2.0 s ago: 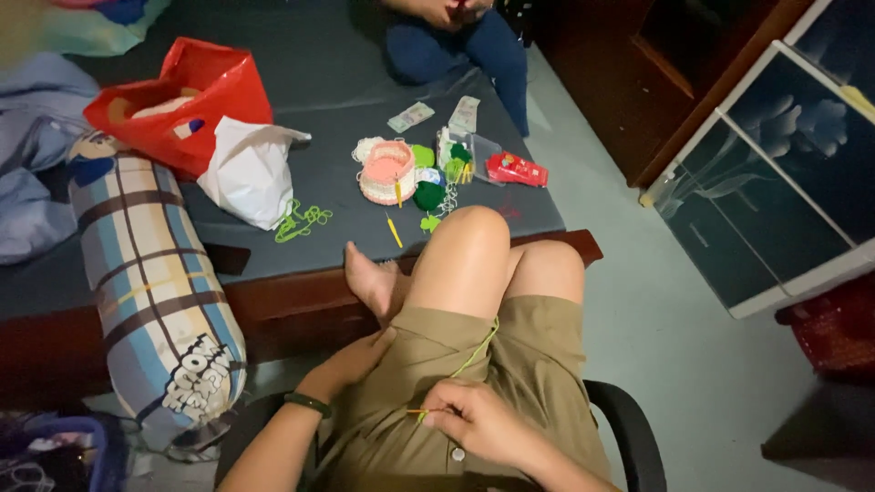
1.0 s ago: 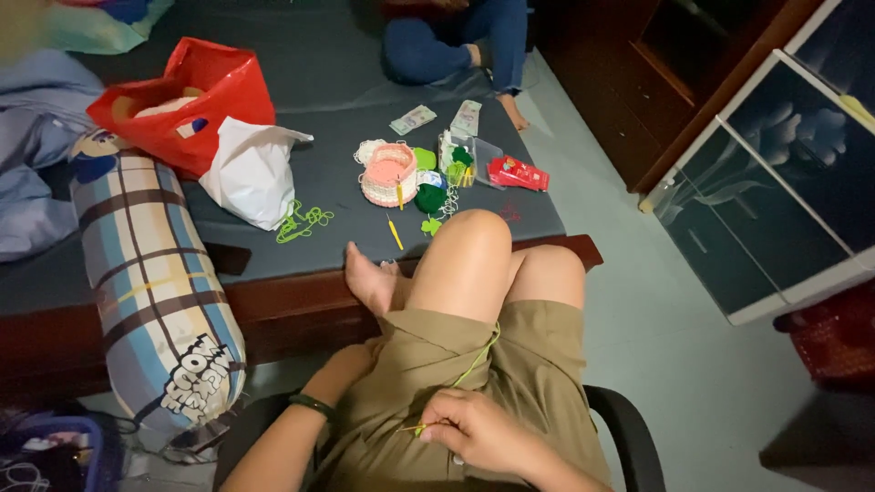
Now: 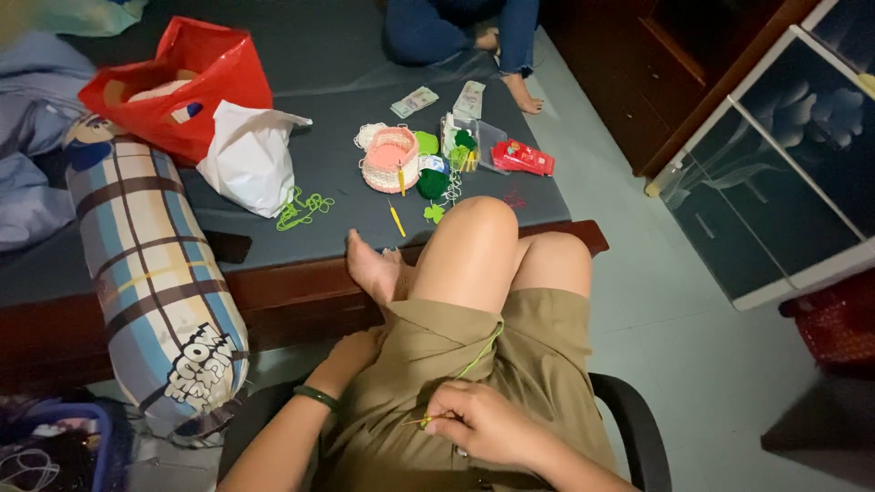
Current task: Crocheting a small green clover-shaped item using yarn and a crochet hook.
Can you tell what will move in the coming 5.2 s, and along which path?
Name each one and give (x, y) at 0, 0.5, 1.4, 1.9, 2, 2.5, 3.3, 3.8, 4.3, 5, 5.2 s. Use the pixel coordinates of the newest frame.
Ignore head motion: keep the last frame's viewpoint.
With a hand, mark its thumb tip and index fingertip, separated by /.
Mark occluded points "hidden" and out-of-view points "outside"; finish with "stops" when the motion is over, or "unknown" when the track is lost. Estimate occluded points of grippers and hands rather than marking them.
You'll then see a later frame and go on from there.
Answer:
small lime green crochet piece: (425, 421) (425, 422) (426, 426) (460, 386) (510, 342) (531, 361) (457, 403) (448, 413) stops
thin orange crochet hook: (417, 421) (417, 422) (417, 427) hidden hidden hidden hidden (439, 403) stops
left hand: (384, 335)/(384, 336) (385, 336)/(383, 335) (380, 353)/(371, 339) (355, 310)/(357, 299) (347, 314)/(348, 297) (355, 366)/(352, 328) (366, 383)/(374, 362) (368, 374)/(380, 351) (372, 374)/(380, 357) (367, 374)/(381, 350) (373, 369)/(376, 360)
right hand: (435, 428)/(439, 423) (435, 427)/(438, 425) (438, 431)/(436, 430) (471, 389)/(465, 387) (523, 349)/(518, 341) (543, 361)/(540, 362) (465, 406)/(464, 406) (455, 416)/(456, 417) stops

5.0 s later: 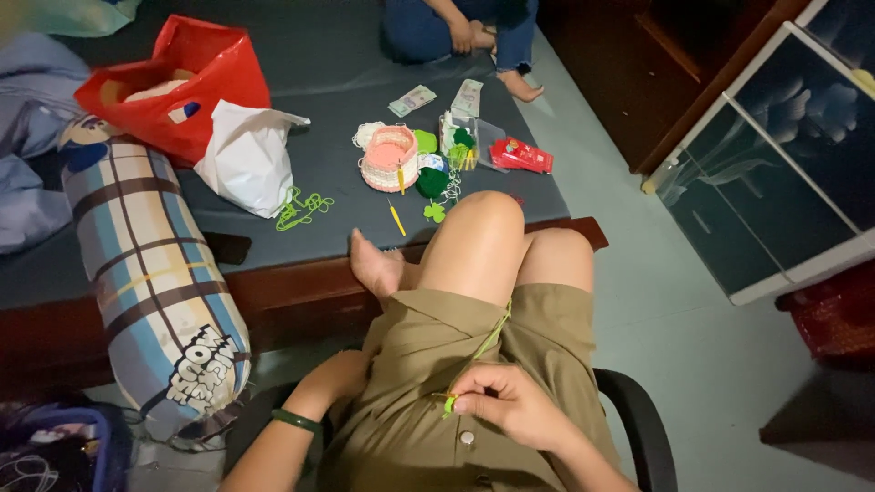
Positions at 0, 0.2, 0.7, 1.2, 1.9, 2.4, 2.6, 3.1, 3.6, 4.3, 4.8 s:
small lime green crochet piece: (450, 405) (449, 404) (485, 370) (514, 362) (494, 362) (486, 363) (489, 357) (482, 354) (475, 343) stops
thin orange crochet hook: (442, 395) (441, 394) (482, 355) (518, 350) (500, 357) (490, 354) (489, 347) (487, 346) (482, 345) stops
left hand: (367, 373)/(381, 348) (373, 367)/(376, 358) (418, 333)/(422, 320) (482, 343)/(500, 346) (481, 342)/(505, 334) (464, 362)/(494, 338) (465, 364)/(492, 336) (476, 361)/(492, 330) (467, 352)/(485, 318) (459, 351)/(479, 310) (465, 347)/(485, 316)
right hand: (458, 405)/(453, 407) (459, 406)/(454, 407) (499, 373)/(491, 372) (526, 361)/(520, 357) (505, 372)/(503, 369) (501, 368)/(490, 363) (503, 363)/(492, 351) (498, 362)/(488, 347) (494, 358)/(481, 346) (486, 357)/(472, 345) (490, 353)/(477, 340)

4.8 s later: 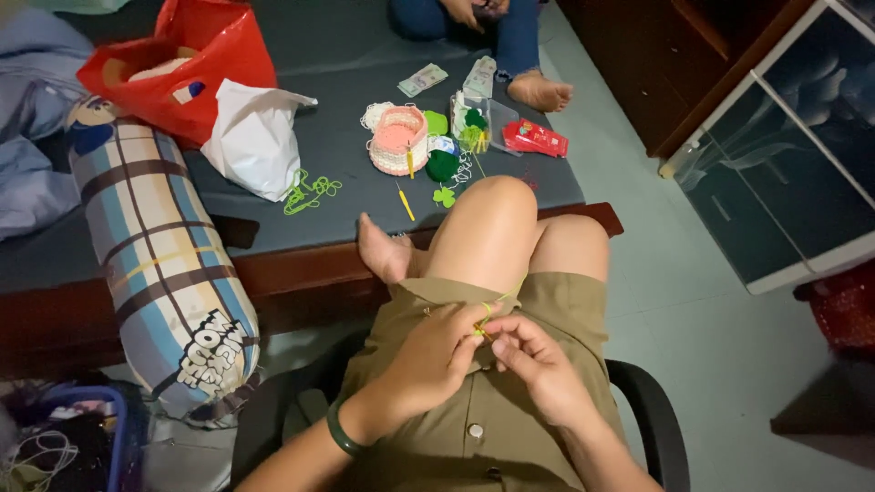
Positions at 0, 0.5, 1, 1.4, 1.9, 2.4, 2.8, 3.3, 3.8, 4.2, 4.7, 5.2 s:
left hand: (474, 340)/(495, 309) (482, 344)/(479, 287) (475, 341)/(473, 282) (473, 341)/(474, 278) (471, 347)/(478, 283) (469, 345)/(477, 283) (469, 347)/(477, 286) (468, 347)/(479, 286) (465, 345)/(475, 283) (457, 339)/(475, 285) (450, 334)/(479, 292) (463, 340)/(483, 300)

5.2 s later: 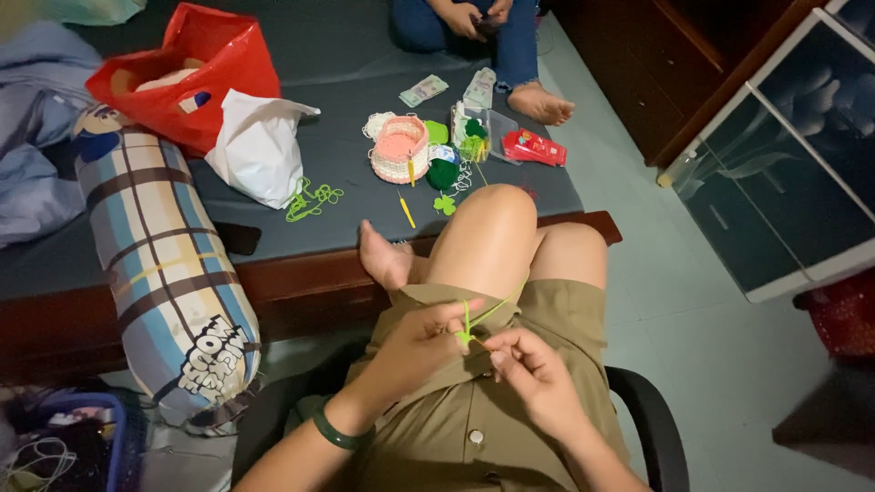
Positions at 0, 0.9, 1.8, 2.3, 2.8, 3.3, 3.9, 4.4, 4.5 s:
small lime green crochet piece: (463, 339) (480, 342) (486, 338) (480, 340) (474, 337) (486, 343) (480, 344) (480, 336) (479, 335)
thin orange crochet hook: (481, 343) (497, 340) (497, 333) (499, 338) (495, 343) (498, 338) (491, 347) (497, 341) (497, 341)
left hand: (462, 346)/(483, 307) (471, 354)/(490, 331) (480, 350)/(485, 301) (475, 352)/(486, 305) (465, 342)/(483, 306) (480, 358)/(498, 326) (472, 356)/(495, 330) (477, 354)/(490, 319) (475, 352)/(488, 313)
right hand: (498, 359)/(488, 349) (512, 353)/(498, 338) (508, 350)/(503, 334) (514, 354)/(510, 342) (509, 358)/(502, 347) (512, 357)/(496, 331) (507, 365)/(490, 349) (506, 357)/(504, 334) (506, 356)/(506, 335)

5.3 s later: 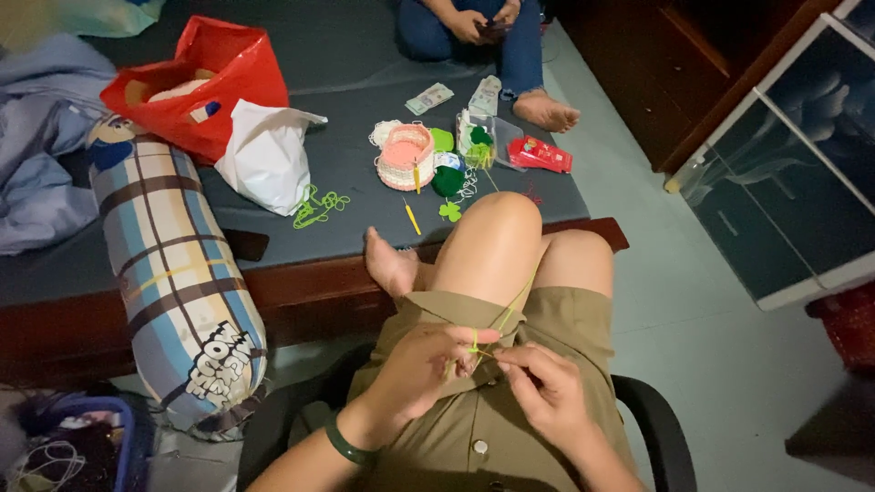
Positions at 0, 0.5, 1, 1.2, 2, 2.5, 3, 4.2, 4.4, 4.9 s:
small lime green crochet piece: (473, 351) (484, 346) (486, 349) (489, 342) (486, 337) (481, 338) (475, 339) (492, 357) (487, 350) (482, 340)
thin orange crochet hook: (488, 354) (498, 339) (499, 340) (499, 335) (497, 338) (496, 339) (490, 342) (489, 335) (492, 346) (494, 338)
left hand: (464, 355)/(490, 343) (480, 361)/(490, 346) (480, 366)/(488, 352) (470, 355)/(488, 329) (480, 355)/(479, 353) (477, 355)/(489, 319) (467, 349)/(481, 333) (468, 355)/(494, 334) (483, 361)/(496, 328) (478, 355)/(488, 320)
right hand: (508, 372)/(497, 358) (514, 361)/(497, 337) (516, 357)/(500, 337) (520, 358)/(505, 339) (505, 352)/(500, 333) (508, 354)/(510, 341) (511, 363)/(504, 345) (514, 363)/(497, 345) (508, 365)/(493, 345) (506, 355)/(502, 337)

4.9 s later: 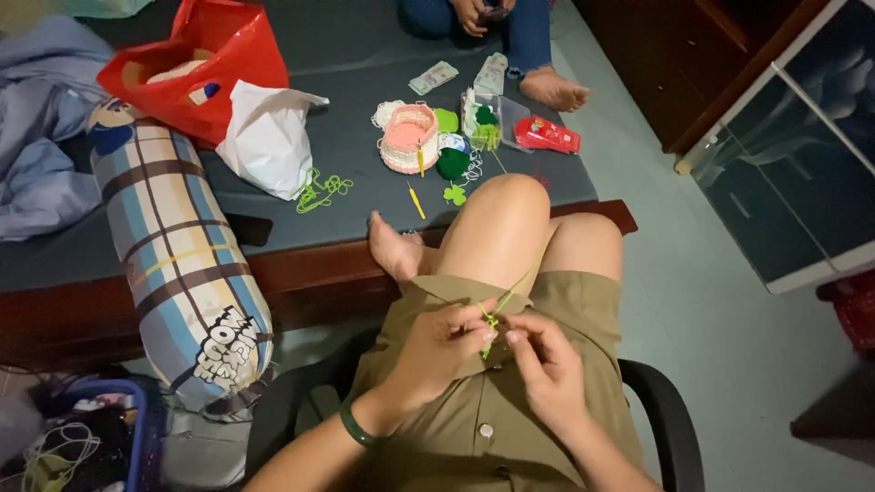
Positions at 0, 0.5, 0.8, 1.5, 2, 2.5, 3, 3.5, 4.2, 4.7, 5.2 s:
small lime green crochet piece: (489, 325) (487, 326) (486, 324) (473, 332) (484, 326) (489, 325) (494, 327) (491, 335) (491, 330) stops
thin orange crochet hook: (502, 324) (502, 325) (499, 326) (488, 336) (496, 326) (499, 320) (505, 320) (497, 326) (497, 323) (494, 327) (493, 329)
left hand: (486, 340)/(496, 306) (485, 343)/(497, 308) (483, 340)/(495, 328) (462, 334)/(486, 328) (480, 341)/(485, 338) (484, 345)/(486, 339) (485, 345)/(488, 335) (488, 354)/(492, 316) (490, 338)/(503, 317) (485, 341)/(499, 319) (482, 339)/(487, 326)
right hand: (514, 342)/(509, 323) (516, 344)/(513, 328) (521, 347)/(513, 329) (516, 356)/(501, 337) (512, 343)/(500, 324) (519, 343)/(502, 323) (525, 341)/(509, 321) (516, 346)/(500, 328) (518, 345)/(503, 325) (528, 357)/(497, 331) (531, 360)/(496, 332)

